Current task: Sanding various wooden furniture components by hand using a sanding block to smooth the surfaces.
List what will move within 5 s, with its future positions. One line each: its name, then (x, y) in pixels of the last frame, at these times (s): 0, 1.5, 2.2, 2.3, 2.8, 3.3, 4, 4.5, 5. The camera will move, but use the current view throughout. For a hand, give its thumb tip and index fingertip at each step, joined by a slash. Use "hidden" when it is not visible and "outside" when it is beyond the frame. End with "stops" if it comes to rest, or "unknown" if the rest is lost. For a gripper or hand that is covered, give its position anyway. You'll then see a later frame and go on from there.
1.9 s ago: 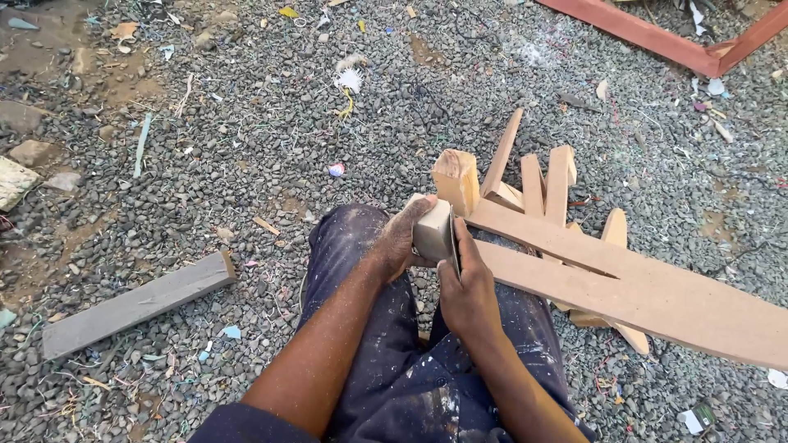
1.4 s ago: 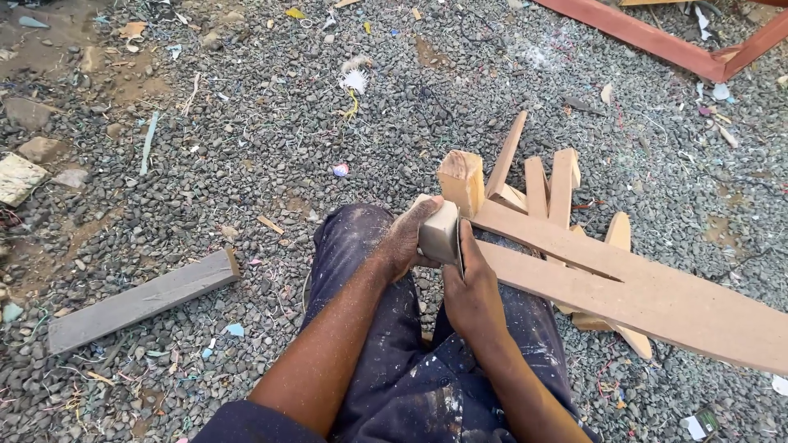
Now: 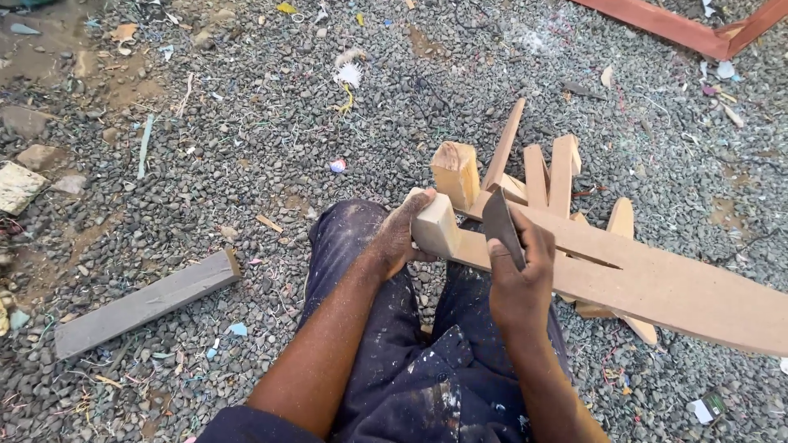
dark folded sandpaper: (501, 226) (483, 228) (471, 233) (471, 232) (470, 229) (459, 242) (461, 239) stops
right hand: (496, 239)/(511, 205) (475, 242)/(508, 194) (443, 253)/(498, 225) (447, 250)/(491, 226) (465, 235)/(475, 215) (455, 271)/(468, 226) (459, 262)/(461, 215) (460, 263)/(459, 219) (462, 254)/(462, 211)

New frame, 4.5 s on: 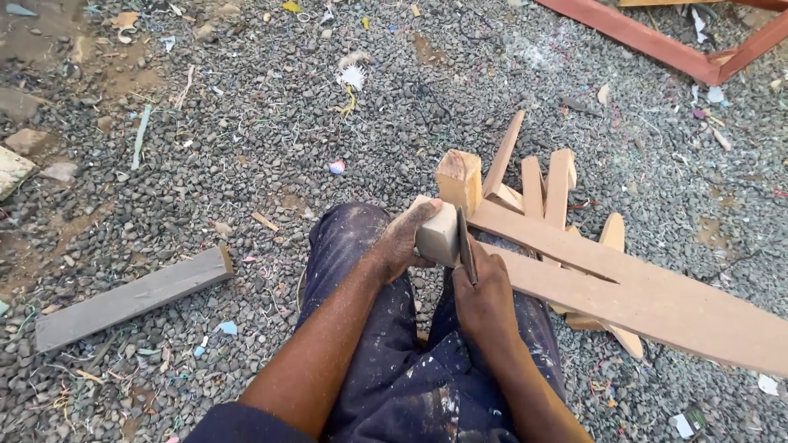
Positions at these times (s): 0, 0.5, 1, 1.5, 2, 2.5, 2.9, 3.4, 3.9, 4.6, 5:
right hand: (463, 270)/(463, 227) (466, 262)/(467, 220) (473, 257)/(472, 217) (471, 266)/(469, 240) (463, 260)/(467, 229) (465, 259)/(466, 217) (465, 257)/(467, 219) (464, 270)/(462, 231) (460, 262)/(458, 227) (471, 256)/(464, 221) (465, 252)/(463, 222)

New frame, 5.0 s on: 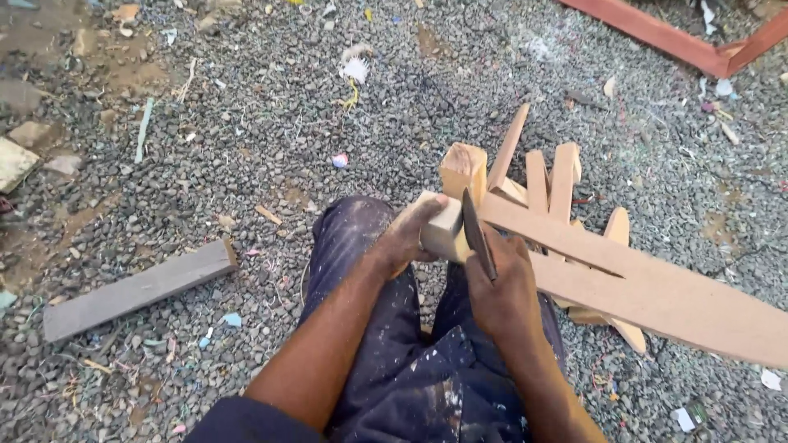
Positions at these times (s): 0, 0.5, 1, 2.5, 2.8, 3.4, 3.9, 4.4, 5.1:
dark folded sandpaper: (478, 234) (472, 240) (498, 232) (479, 267) (488, 253) (474, 249) (469, 242) (469, 234) (474, 239)
right hand: (474, 251)/(472, 221) (467, 261)/(465, 229) (492, 255)/(497, 229) (476, 292)/(472, 292) (486, 274)/(487, 244) (468, 268)/(469, 234) (468, 261)/(472, 218) (469, 253)/(468, 203) (471, 258)/(463, 228)

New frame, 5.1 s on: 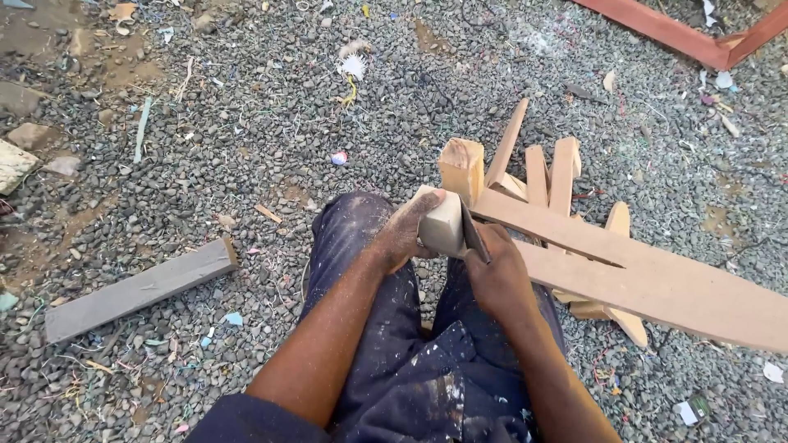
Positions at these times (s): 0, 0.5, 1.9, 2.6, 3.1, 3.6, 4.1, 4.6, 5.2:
forked wooden board with two end blocks: (596, 272) (593, 274) (381, 208) (406, 223) (442, 213) (499, 201) (495, 225) (500, 231) (514, 231)
dark folded sandpaper: (474, 234) (497, 215) (461, 165) (464, 179) (521, 181) (586, 230) (573, 275) (565, 292) (539, 301)
left hand: (445, 191)/(439, 197) (443, 192)/(442, 200) (397, 161)/(411, 160) (423, 190)/(440, 179) (470, 196)/(490, 179) (523, 270)/(500, 239) (473, 284)/(479, 254) (470, 306)/(486, 240) (469, 293)/(488, 240)
right hand: (472, 253)/(463, 223) (491, 235)/(488, 218) (464, 168)/(462, 154) (440, 180)/(459, 166) (503, 183)/(526, 165) (592, 234)/(588, 217) (591, 288)/(562, 257) (564, 297)/(549, 270) (533, 311)/(535, 273)

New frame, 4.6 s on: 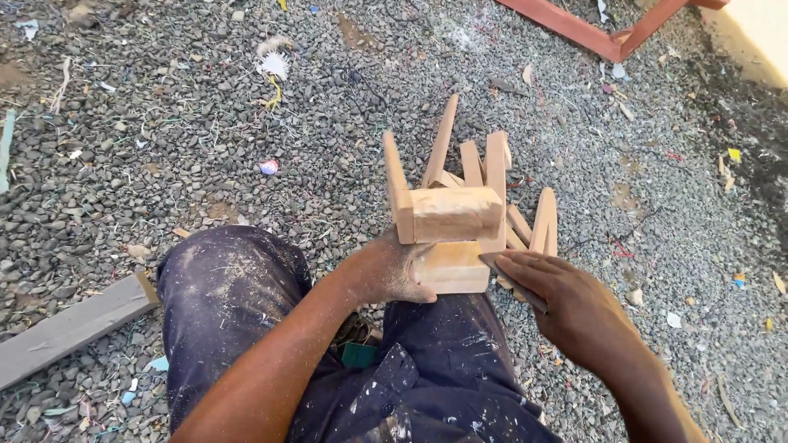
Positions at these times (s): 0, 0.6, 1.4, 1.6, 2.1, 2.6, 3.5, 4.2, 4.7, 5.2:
forked wooden board with two end blocks: (443, 224) (457, 222) (465, 221) (461, 218) (454, 219) (467, 209) (462, 209) stops
dark folded sandpaper: (511, 278) (488, 291) (489, 274) (486, 267) (461, 275) (449, 249) (445, 242) (445, 249) (438, 243) (445, 244)
left hand: (423, 304)/(431, 234) (420, 290)/(432, 233) (452, 283)/(453, 212) (454, 280)/(433, 206) (428, 289)/(430, 202) (453, 288)/(432, 211) (456, 281)/(434, 216) (459, 282)/(429, 212) (449, 281)/(429, 213) (456, 286)/(430, 215)
right hand: (511, 283)/(494, 258) (484, 302)/(482, 262) (505, 279)/(475, 245) (523, 302)/(482, 257) (480, 310)/(457, 265) (470, 275)/(443, 246) (449, 258)/(441, 249) (444, 262)/(445, 266) (446, 263)/(437, 248) (454, 254)/(446, 255)

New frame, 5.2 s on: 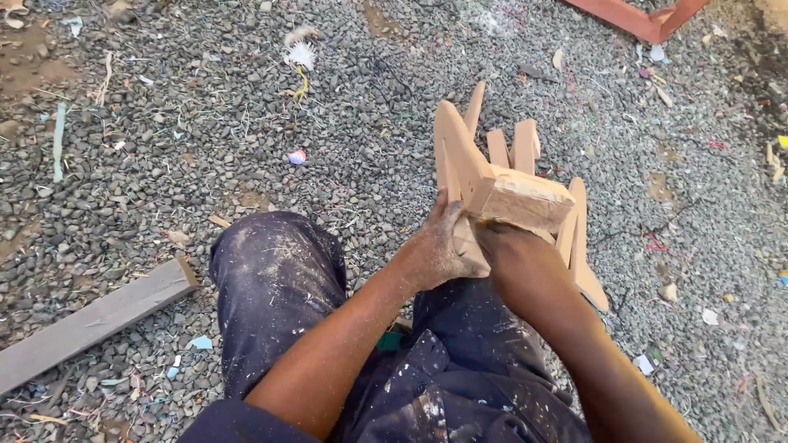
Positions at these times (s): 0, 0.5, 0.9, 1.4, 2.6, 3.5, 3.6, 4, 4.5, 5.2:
dark folded sandpaper: (481, 233) (479, 242) (480, 231) (484, 218) (483, 241) (470, 230) (482, 244) (488, 253) (474, 241) (478, 245)
left hand: (491, 275)/(464, 203) (490, 270)/(464, 204) (498, 266)/(469, 202) (493, 259)/(471, 196) (492, 273)/(465, 200) (484, 267)/(460, 197) (484, 267)/(460, 197) (483, 272)/(463, 204) (487, 272)/(463, 203) (480, 271)/(463, 202)
right hand: (492, 243)/(482, 243) (489, 252)/(480, 254) (485, 247)/(479, 245) (489, 237)/(481, 230) (492, 252)/(483, 255) (486, 243)/(467, 226) (488, 252)/(477, 237) (505, 262)/(475, 254) (479, 242)/(472, 241) (497, 262)/(476, 238)

